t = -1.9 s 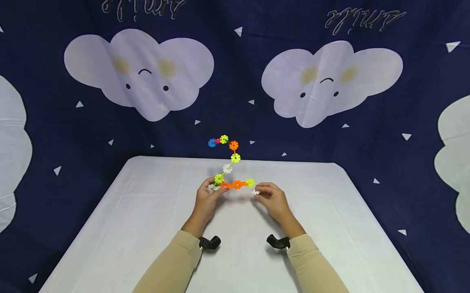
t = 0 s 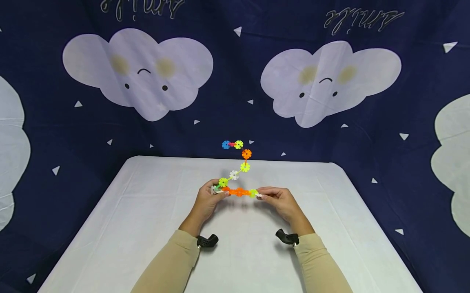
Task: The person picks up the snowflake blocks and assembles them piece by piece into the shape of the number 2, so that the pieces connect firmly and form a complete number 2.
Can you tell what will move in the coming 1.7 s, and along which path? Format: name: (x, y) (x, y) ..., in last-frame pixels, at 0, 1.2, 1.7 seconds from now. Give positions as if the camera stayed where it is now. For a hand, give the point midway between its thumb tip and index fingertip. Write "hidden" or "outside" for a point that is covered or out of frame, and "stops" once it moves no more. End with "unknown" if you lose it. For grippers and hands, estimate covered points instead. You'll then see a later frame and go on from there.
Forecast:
colorful snowflake block number 2: (234, 175) (236, 193) (238, 195)
white snowflake block: (259, 195) (261, 205) (264, 208)
left hand: (227, 188) (229, 203) (228, 205)
right hand: (261, 195) (263, 204) (266, 207)

